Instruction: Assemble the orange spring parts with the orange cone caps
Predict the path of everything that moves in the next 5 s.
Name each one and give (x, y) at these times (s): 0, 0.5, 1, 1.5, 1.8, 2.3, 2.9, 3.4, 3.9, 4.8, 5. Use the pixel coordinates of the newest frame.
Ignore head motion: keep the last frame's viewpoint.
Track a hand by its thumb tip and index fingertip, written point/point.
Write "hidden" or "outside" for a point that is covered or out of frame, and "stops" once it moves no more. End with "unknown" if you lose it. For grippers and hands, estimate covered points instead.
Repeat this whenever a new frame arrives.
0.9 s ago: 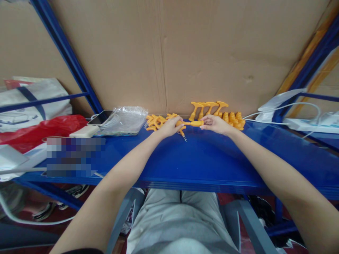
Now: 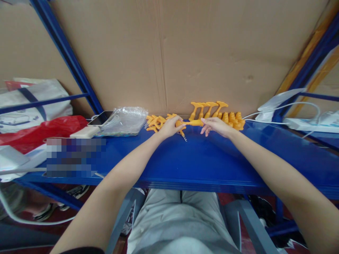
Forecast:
orange T-handle corkscrew part: (183, 123) (183, 123) (183, 123) (183, 122) (183, 122) (193, 121) (212, 123) (215, 123) (217, 122) stops
orange cone cap: (197, 123) (197, 122) (196, 122) (197, 122) (197, 122) (204, 118) (218, 125) (223, 127) (227, 126) stops
left hand: (184, 125)/(182, 122) (185, 125)/(182, 123) (185, 124)/(182, 122) (185, 123)/(182, 122) (185, 124)/(182, 122) (183, 123)/(182, 113) (184, 128)/(184, 128) (182, 130)/(183, 131) (182, 131)/(182, 134) (179, 133)/(184, 132) (179, 133)/(183, 133)
right hand: (197, 119)/(200, 126) (196, 122)/(199, 124) (196, 124)/(196, 121) (197, 114)/(200, 127) (197, 114)/(199, 127) (204, 118)/(206, 112) (216, 126)/(213, 123) (220, 131)/(218, 127) (224, 130)/(223, 127) (229, 117)/(229, 120) (232, 112)/(229, 113)

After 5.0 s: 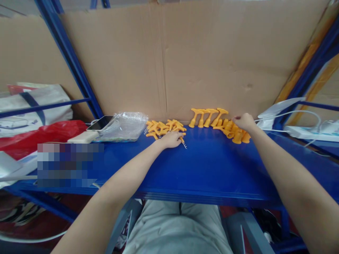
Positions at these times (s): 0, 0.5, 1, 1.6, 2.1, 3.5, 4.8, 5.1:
orange T-handle corkscrew part: (182, 140) (182, 140) (182, 140) (181, 140) (181, 138) (184, 131) stops
orange cone cap: hidden hidden hidden hidden (209, 134) (199, 131) stops
left hand: (179, 139)/(183, 139) (180, 140)/(183, 138) (178, 138)/(182, 138) (177, 139)/(181, 139) (176, 136)/(181, 135) (181, 133)/(183, 130) (183, 131)/(181, 127) (184, 131)/(181, 128)
right hand: (232, 118)/(229, 120) (214, 122)/(215, 117) (222, 120)/(221, 119) (224, 118)/(225, 117) (207, 133)/(208, 130) (199, 133)/(191, 127) (198, 130)/(197, 126) (198, 127)/(198, 132)

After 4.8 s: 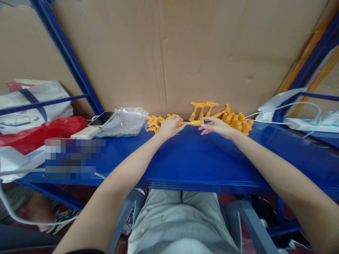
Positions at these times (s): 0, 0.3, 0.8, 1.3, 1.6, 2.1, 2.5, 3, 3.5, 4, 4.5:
orange T-handle corkscrew part: (183, 123) (183, 123) (183, 123) (182, 122) (183, 123) (183, 124) (182, 123) (185, 121) (204, 122) stops
orange cone cap: (198, 123) (198, 123) (197, 123) (197, 122) (197, 123) (198, 124) (198, 123) (200, 121) (212, 124) (217, 128) (217, 128)
left hand: (183, 125)/(180, 122) (184, 125)/(181, 122) (184, 124)/(181, 121) (184, 123)/(181, 121) (185, 124)/(181, 121) (185, 125)/(182, 122) (185, 124)/(182, 122) (183, 126)/(183, 115) (180, 129)/(181, 128) stops
right hand: (198, 124)/(197, 120) (198, 121)/(198, 126) (199, 124)/(198, 122) (199, 123)/(198, 120) (198, 119)/(201, 127) (200, 115)/(201, 128) (198, 122)/(198, 124) (200, 121)/(202, 121) (212, 127)/(208, 125) (214, 130)/(218, 126) (224, 130)/(222, 126)

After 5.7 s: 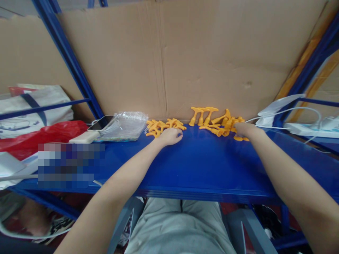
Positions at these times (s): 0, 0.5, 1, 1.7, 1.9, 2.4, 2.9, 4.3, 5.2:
orange T-handle corkscrew part: hidden hidden hidden hidden hidden hidden hidden (173, 137) (184, 134)
orange cone cap: hidden hidden hidden hidden (221, 116) (208, 121) (203, 132) (200, 134) (199, 132)
left hand: (180, 136)/(181, 136) (181, 137)/(181, 137) (182, 137)/(182, 138) (181, 138)/(181, 139) (181, 138)/(181, 139) (181, 139)/(181, 139) (175, 135)/(175, 137) (179, 127)/(179, 128) (185, 136)/(186, 137)
right hand: (236, 136)/(233, 133) (225, 120)/(225, 119) (222, 120)/(226, 115) (223, 117)/(225, 113) (221, 115)/(223, 111) (207, 122)/(208, 118) (201, 136)/(204, 137) (198, 138)/(199, 137) (200, 133)/(199, 131)

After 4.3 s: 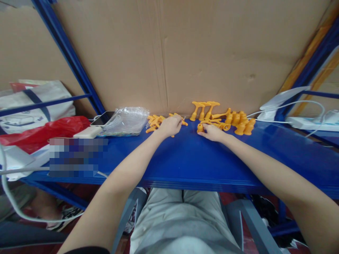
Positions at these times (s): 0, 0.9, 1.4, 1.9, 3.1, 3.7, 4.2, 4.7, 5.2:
orange T-handle corkscrew part: (174, 132) (185, 129) (184, 129) (185, 132) (184, 127) (184, 126) (183, 125) (183, 124) (183, 122)
orange cone cap: (201, 128) (199, 127) (200, 127) (197, 130) (198, 126) (198, 126) (198, 126) (196, 125) (196, 121)
left hand: (180, 122)/(180, 123) (186, 131)/(187, 132) (184, 129)/(185, 131) (186, 136)/(190, 130) (180, 129)/(181, 124) (181, 129)/(182, 124) (183, 127)/(181, 123) (182, 126)/(181, 123) (184, 125)/(180, 120)
right hand: (199, 132)/(200, 131) (201, 128)/(200, 125) (203, 127)/(200, 125) (198, 132)/(196, 130) (200, 128)/(198, 125) (200, 129)/(198, 124) (198, 129)/(195, 123) (196, 126)/(196, 125) (197, 124)/(196, 120)

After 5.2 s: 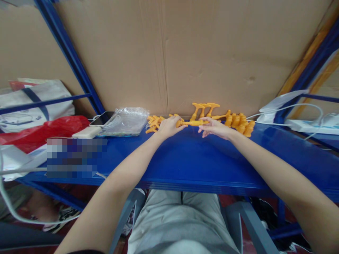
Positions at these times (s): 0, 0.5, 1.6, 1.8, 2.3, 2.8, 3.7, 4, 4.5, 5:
orange T-handle corkscrew part: (183, 123) (183, 123) (183, 123) (183, 123) (199, 113) (204, 123) stops
orange cone cap: (197, 123) (196, 124) (196, 123) (197, 123) (212, 115) (213, 125) (212, 126) (211, 126) (210, 126) (210, 130)
left hand: (184, 126)/(180, 121) (183, 125)/(180, 121) (183, 125)/(180, 122) (183, 125)/(180, 122) (181, 128)/(185, 118) (181, 130)/(181, 131) (160, 135)/(161, 134) (162, 134)/(165, 132) (164, 133)/(167, 133) (164, 133)/(168, 133)
right hand: (197, 125)/(196, 121) (198, 118)/(198, 127) (196, 124)/(194, 123) (196, 123)/(195, 124) (208, 118)/(208, 111) (213, 128)/(211, 123) (212, 127)/(209, 122) (211, 128)/(210, 124) (211, 127)/(209, 128) (214, 128)/(212, 128)

